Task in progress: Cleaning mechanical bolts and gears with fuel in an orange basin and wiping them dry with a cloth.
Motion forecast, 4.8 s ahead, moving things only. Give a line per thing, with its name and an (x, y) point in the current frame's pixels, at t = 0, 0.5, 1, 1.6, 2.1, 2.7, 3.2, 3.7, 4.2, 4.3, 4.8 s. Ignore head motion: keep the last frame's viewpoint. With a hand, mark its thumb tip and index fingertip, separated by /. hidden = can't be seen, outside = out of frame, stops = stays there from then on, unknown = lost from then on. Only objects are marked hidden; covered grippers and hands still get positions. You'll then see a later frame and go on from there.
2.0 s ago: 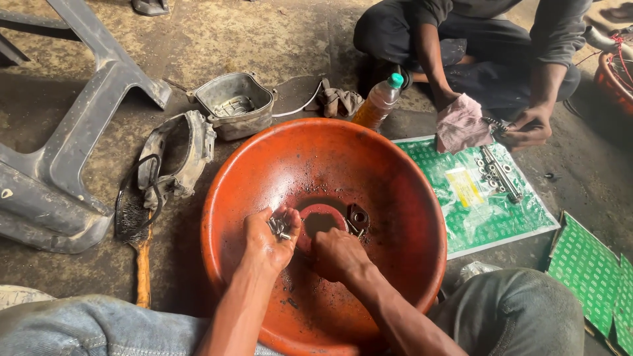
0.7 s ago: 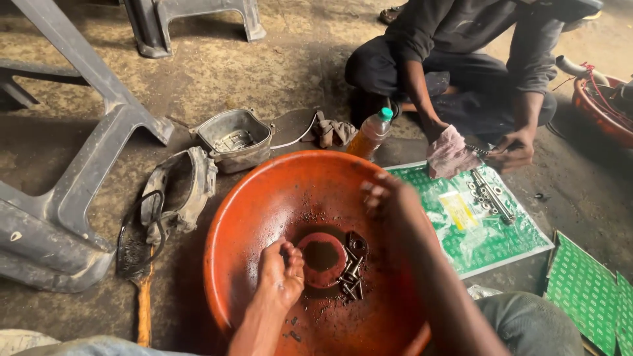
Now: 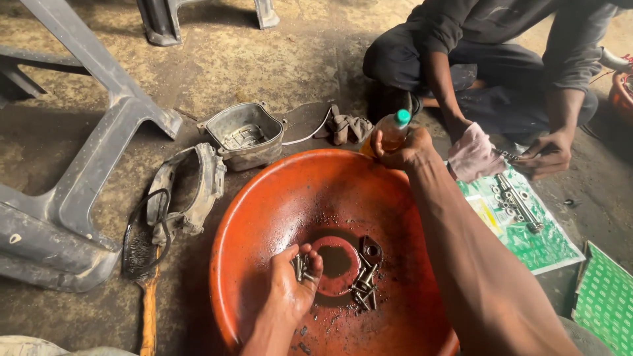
plastic fuel bottle with green cap: (386, 136) (409, 174) (391, 257) (391, 261) (390, 262) (386, 272) (387, 273) (389, 269) (400, 266) (398, 269) (393, 269)
handful of small metal bolts: (302, 267) (319, 277) (327, 285) (320, 274) (325, 285) hidden hidden hidden (319, 282) (325, 286) (325, 282)
left hand: (294, 247)/(305, 251) (313, 254)/(330, 256) (320, 266)/(334, 258) (323, 271)/(335, 263) (315, 258)/(330, 252) (304, 255)/(328, 253) (300, 254)/(311, 269) (324, 265)/(337, 244) (299, 248)/(323, 255) (322, 261)/(335, 246) (321, 260)/(336, 245)
right hand: (403, 125)/(380, 126) (381, 217)/(461, 135) (357, 289)/(370, 245) (352, 289)/(369, 248) (355, 290)/(361, 257) (347, 304)/(369, 255) (347, 302)/(359, 256) (347, 297)/(365, 252) (355, 289)/(376, 246) (355, 297)/(372, 252) (352, 295)/(371, 251)

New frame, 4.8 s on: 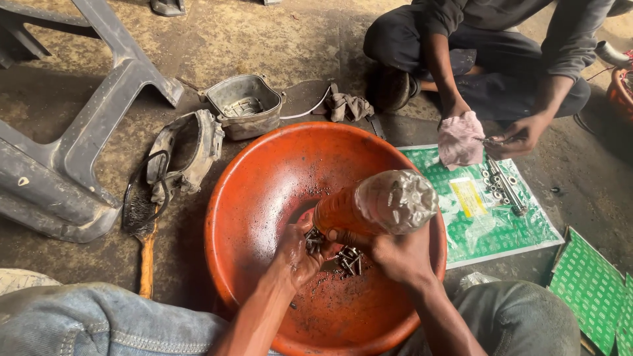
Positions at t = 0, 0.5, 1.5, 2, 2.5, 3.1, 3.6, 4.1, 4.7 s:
plastic fuel bottle with green cap: (372, 208) (372, 208) (368, 211) (380, 203) (387, 192) (388, 184) (385, 184) (378, 187) (348, 202)
handful of small metal bolts: (315, 240) (317, 240) hidden hidden (296, 226) hidden hidden hidden hidden
left hand: (312, 219)/(327, 208) (302, 211)/(322, 219) (303, 217)/(304, 229) (308, 210)/(314, 206) (285, 190)/(297, 210) (298, 188)/(306, 217) (300, 168)/(314, 209) (295, 179)/(301, 220) (424, 100)/(410, 142)
right hand: (336, 237)/(355, 200) (338, 232)/(349, 214) (333, 245)/(349, 206) (343, 231)/(359, 198) (393, 179)/(379, 183) (412, 167)/(385, 177) (419, 167)/(386, 172) (405, 169)/(370, 180) (367, 178)/(348, 191)

